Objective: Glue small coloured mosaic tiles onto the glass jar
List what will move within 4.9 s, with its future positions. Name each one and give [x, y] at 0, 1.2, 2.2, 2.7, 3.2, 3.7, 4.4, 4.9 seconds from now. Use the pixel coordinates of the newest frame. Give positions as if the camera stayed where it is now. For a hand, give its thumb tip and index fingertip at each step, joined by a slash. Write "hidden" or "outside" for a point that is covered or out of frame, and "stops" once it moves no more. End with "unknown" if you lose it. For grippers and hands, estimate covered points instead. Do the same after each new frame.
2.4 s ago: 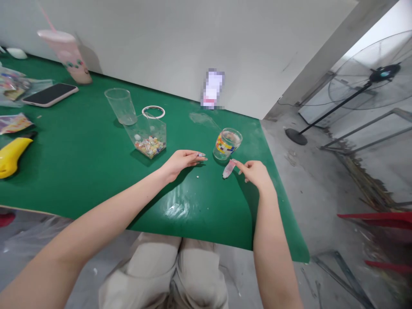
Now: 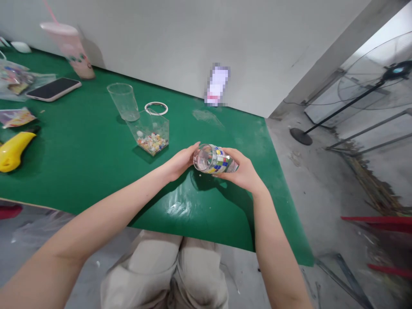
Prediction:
left hand: [203, 142]/[210, 154] [204, 143]/[213, 158] [204, 142]/[209, 160] [206, 143]/[210, 159] [203, 141]/[208, 157] [204, 141]/[210, 158] [204, 141]/[213, 156] [199, 134]/[215, 146]

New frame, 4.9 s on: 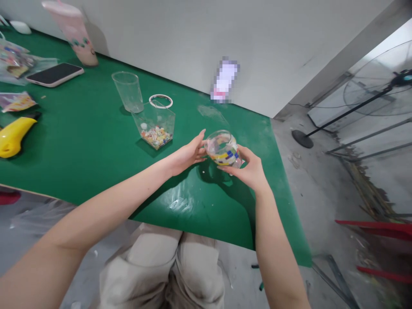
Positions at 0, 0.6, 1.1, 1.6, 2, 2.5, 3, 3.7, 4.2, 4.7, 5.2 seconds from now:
left hand: [206, 129]/[220, 143] [220, 148]/[208, 117] [218, 146]/[207, 118] [217, 145]/[210, 120] [219, 152]/[204, 116] [216, 140]/[203, 115] [214, 142]/[215, 139] [215, 145]/[208, 145] [215, 146]/[217, 142] [213, 146]/[215, 148] [214, 145]/[215, 149]
right hand: [219, 168]/[228, 147] [216, 165]/[220, 154] [216, 166]/[220, 155] [215, 166]/[219, 156] [215, 166]/[218, 155] [218, 166]/[219, 158] [225, 162]/[225, 157] [225, 165]/[225, 158] [228, 160]/[227, 156] [242, 149]/[235, 146] [240, 151]/[239, 146]

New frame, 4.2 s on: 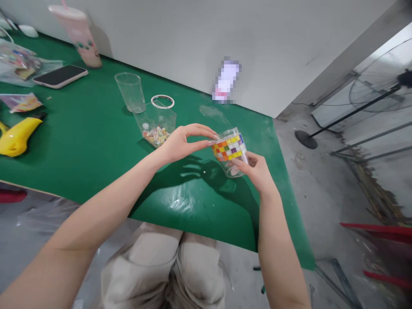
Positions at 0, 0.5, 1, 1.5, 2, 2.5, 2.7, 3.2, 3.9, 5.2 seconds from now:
left hand: [216, 145]/[218, 142] [214, 146]/[216, 147] [215, 145]/[216, 149] [214, 152]/[225, 146] [215, 157]/[229, 145] [216, 152]/[224, 149] [218, 152]/[225, 150] stops
right hand: [230, 160]/[228, 155] [243, 149]/[237, 145] [241, 150]/[241, 146] [251, 146]/[247, 148] [255, 144]/[249, 147] stops

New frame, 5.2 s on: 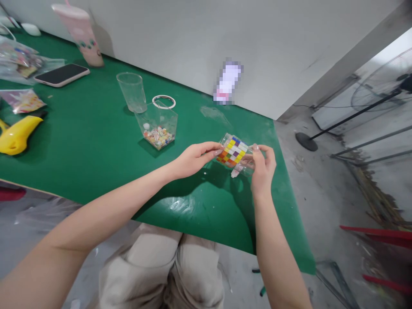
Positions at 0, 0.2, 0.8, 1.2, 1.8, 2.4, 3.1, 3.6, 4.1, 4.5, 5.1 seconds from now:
left hand: [221, 153]/[226, 152] [221, 151]/[225, 152] [220, 151]/[226, 149] [220, 150]/[224, 151] [219, 148]/[222, 153] [221, 145]/[219, 155] [222, 149]/[226, 144] [219, 150]/[223, 149] [215, 146]/[221, 148] [217, 146]/[226, 145] [222, 156]/[230, 145]
right hand: [254, 146]/[253, 150] [254, 147]/[253, 150] [257, 147]/[258, 149] [255, 148]/[258, 149] [253, 150]/[259, 148] [250, 156]/[262, 150] [255, 153]/[268, 149] [251, 155]/[267, 150] [251, 155]/[266, 150] [255, 151]/[266, 149] [257, 150]/[265, 148]

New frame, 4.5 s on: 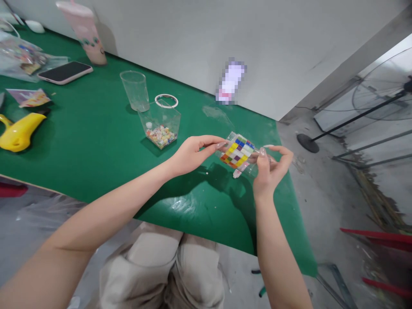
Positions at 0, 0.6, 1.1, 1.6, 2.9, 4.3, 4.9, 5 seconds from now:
left hand: [221, 146]/[230, 145] [226, 156]/[234, 146] [225, 154]/[232, 151] [225, 155]/[233, 152] [225, 149]/[228, 155] [222, 144]/[229, 147] [212, 143]/[223, 147] [210, 142]/[222, 148]

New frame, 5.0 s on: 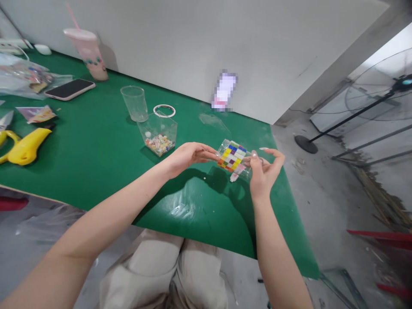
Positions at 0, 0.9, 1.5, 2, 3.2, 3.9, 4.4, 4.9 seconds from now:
glass jar with coloured mosaic tiles: [235, 159] [241, 156] [242, 154] [243, 155] [242, 155] [231, 156] [234, 155] [242, 155]
left hand: [206, 148]/[217, 154] [202, 144]/[202, 150] [207, 151]/[205, 158] [205, 151]/[210, 160] [217, 156]/[211, 164] unknown
right hand: [251, 155]/[266, 152] [261, 150]/[266, 153] [264, 150]/[266, 153] [263, 150]/[266, 154] [262, 149]/[265, 154] [251, 151]/[249, 151] [247, 153]/[232, 157] [245, 155]/[230, 157]

